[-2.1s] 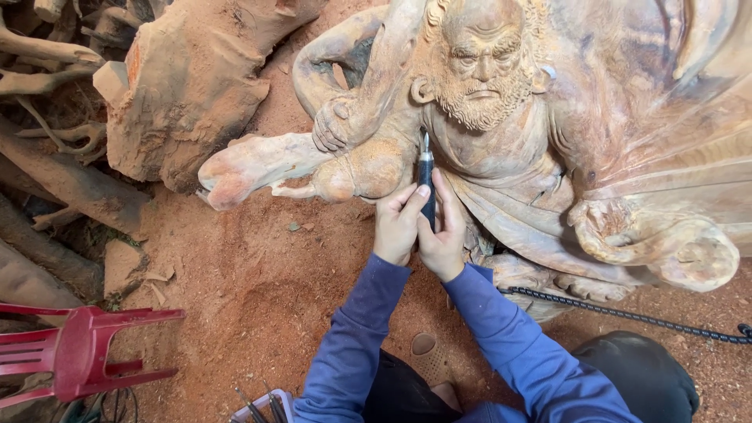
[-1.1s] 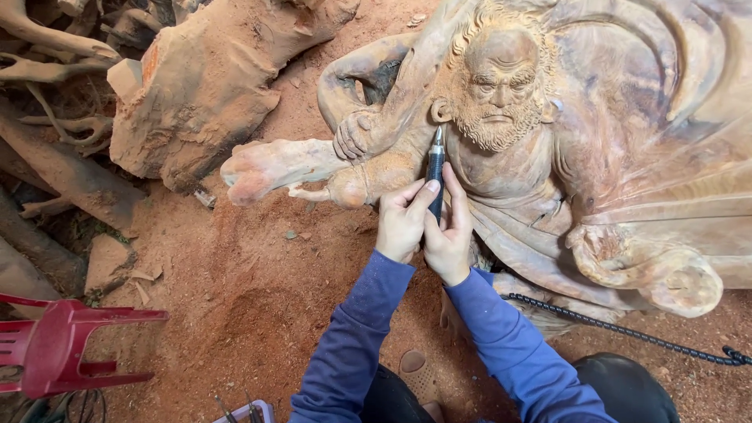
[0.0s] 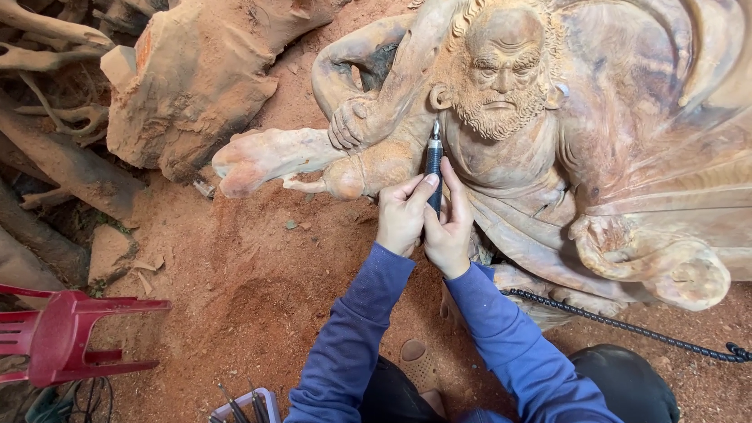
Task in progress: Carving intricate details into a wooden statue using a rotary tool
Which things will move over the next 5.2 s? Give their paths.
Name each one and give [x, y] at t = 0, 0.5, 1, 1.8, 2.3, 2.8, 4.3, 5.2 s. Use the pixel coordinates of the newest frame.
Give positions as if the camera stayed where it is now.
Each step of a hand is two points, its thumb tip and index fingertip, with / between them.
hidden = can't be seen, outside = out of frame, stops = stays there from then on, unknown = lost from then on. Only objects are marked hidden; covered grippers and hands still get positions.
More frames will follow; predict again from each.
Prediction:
black corded rotary carving tool: [434, 163] [434, 167] [435, 171] [435, 172] [436, 174] [434, 170] [433, 171] [438, 185]
left hand: [434, 177]/[440, 175] [435, 180]/[441, 181] [434, 181]/[441, 187] [439, 182]/[443, 185] [438, 182]/[443, 187] [435, 180]/[442, 186] [437, 182]/[440, 181] [441, 196]/[443, 194]
right hand: [427, 204]/[449, 163] [427, 207]/[448, 167] [427, 209]/[447, 170] [427, 209]/[449, 171] [427, 210]/[448, 174] [427, 209]/[448, 169] [429, 209]/[447, 170] [431, 218]/[452, 183]

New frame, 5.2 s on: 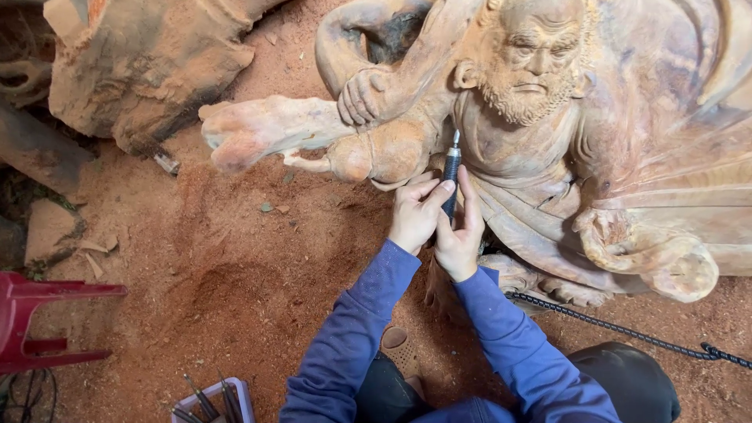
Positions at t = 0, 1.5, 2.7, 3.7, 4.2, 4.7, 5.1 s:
black corded rotary carving tool: [450, 172] [455, 128] [448, 143] [438, 148] [426, 158] [443, 163] [428, 151]
left hand: [453, 183]/[453, 181] [462, 130]/[466, 129] [461, 141]/[466, 143] [450, 148]/[456, 148] [433, 153]/[437, 159] [439, 148]/[447, 140] [405, 139]/[419, 123]
right hand: [440, 207]/[466, 171] [453, 170]/[461, 114] [460, 175]/[462, 122] [449, 181]/[441, 130] [440, 185]/[420, 137] [443, 196]/[414, 151] [441, 173]/[404, 144]

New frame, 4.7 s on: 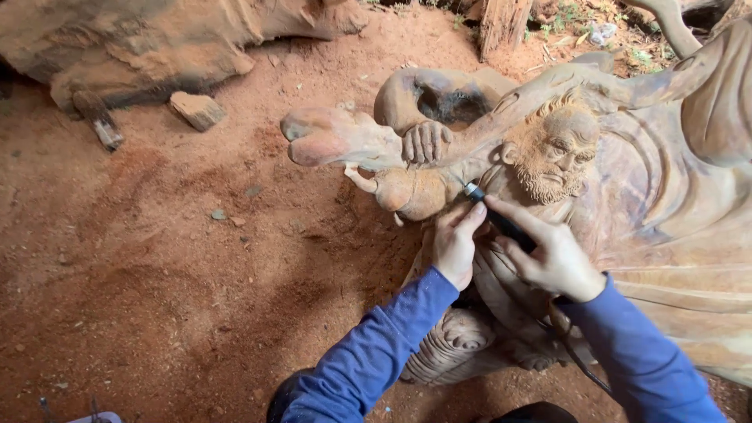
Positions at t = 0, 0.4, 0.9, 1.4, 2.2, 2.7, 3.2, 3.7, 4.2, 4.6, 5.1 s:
black corded rotary carving tool: [495, 214] [484, 201] [477, 195] [477, 194] [477, 194] [484, 195] [485, 197] [480, 194] [484, 195] stops
left hand: [490, 201]/[493, 197] [464, 185]/[472, 177] [453, 182]/[464, 176] [457, 182]/[464, 176] [462, 179]/[472, 173] [466, 183]/[480, 176] [463, 186]/[474, 177] [460, 182]/[472, 172] [465, 182]/[477, 173] [465, 185]/[475, 178] [466, 187]/[476, 179]
right hand: [492, 240]/[480, 197] [496, 221]/[470, 189] [489, 215]/[462, 183] [492, 212]/[465, 181] [492, 211]/[462, 180] [504, 216]/[471, 179] [500, 216]/[469, 181] [492, 212]/[466, 178] [501, 214]/[471, 176] stops

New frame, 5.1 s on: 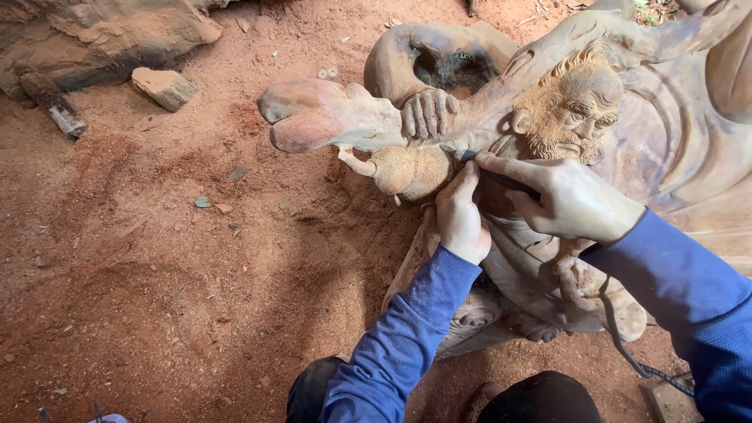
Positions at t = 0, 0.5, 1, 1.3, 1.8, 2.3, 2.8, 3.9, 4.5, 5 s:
black corded rotary carving tool: [495, 174] [500, 174] [504, 179] [502, 180] [494, 182] [494, 183] [497, 181] [499, 184] [497, 191] [485, 191]
right hand: [516, 194]/[480, 157] [521, 194]/[482, 156] [524, 198]/[486, 163] [517, 199]/[484, 162] [499, 200]/[476, 165] [498, 203]/[480, 164] [498, 205]/[484, 165] [501, 207]/[483, 167] [502, 213]/[484, 174] [483, 215]/[480, 177]

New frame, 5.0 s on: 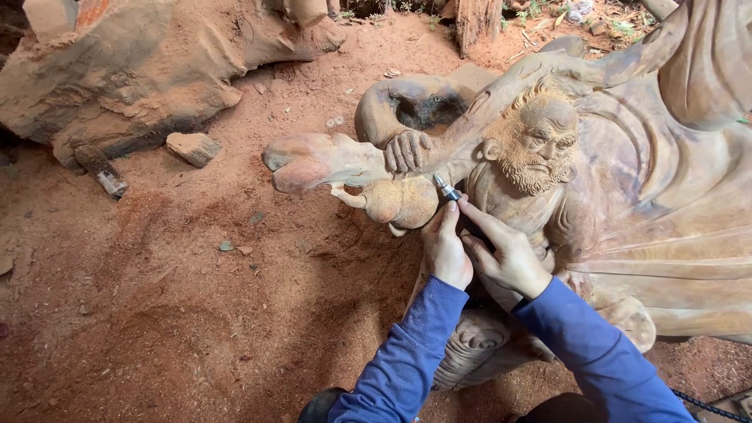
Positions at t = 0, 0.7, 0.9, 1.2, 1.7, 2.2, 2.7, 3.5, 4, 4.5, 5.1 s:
black corded rotary carving tool: [465, 215] [461, 211] [460, 211] [464, 209] [468, 207] [466, 211] [466, 211] [463, 213] [468, 211] [471, 208] [475, 228]
left hand: [454, 200]/[463, 192] [451, 196]/[461, 191] [448, 196]/[460, 190] [452, 192]/[463, 188] [458, 192]/[466, 188] [454, 197]/[462, 192] [453, 197]/[462, 192] [453, 200]/[461, 194] [457, 195]/[462, 191] [463, 193]/[467, 187] [480, 221]/[481, 222]
right hand: [464, 237]/[457, 203] [462, 232]/[457, 200] [462, 232]/[454, 201] [462, 229]/[457, 198] [465, 228]/[464, 195] [464, 232]/[460, 202] [464, 232]/[461, 202] [463, 234]/[463, 206] [467, 231]/[469, 203] [470, 228]/[474, 200] [468, 246]/[485, 216]

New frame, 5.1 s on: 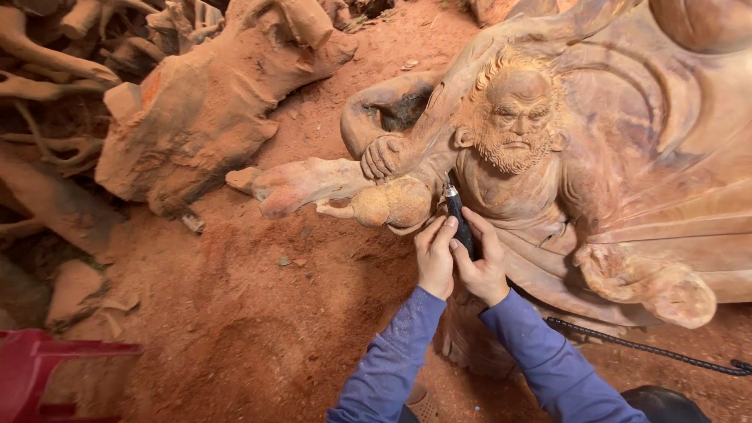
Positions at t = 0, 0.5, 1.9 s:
black corded rotary carving tool: [458, 220] [454, 204] [412, 261]
left hand: [462, 212]/[465, 212] [455, 204]/[456, 197] [403, 250]/[417, 243]
right hand: [456, 238]/[465, 207] [454, 226]/[459, 195] [581, 348]/[584, 314]

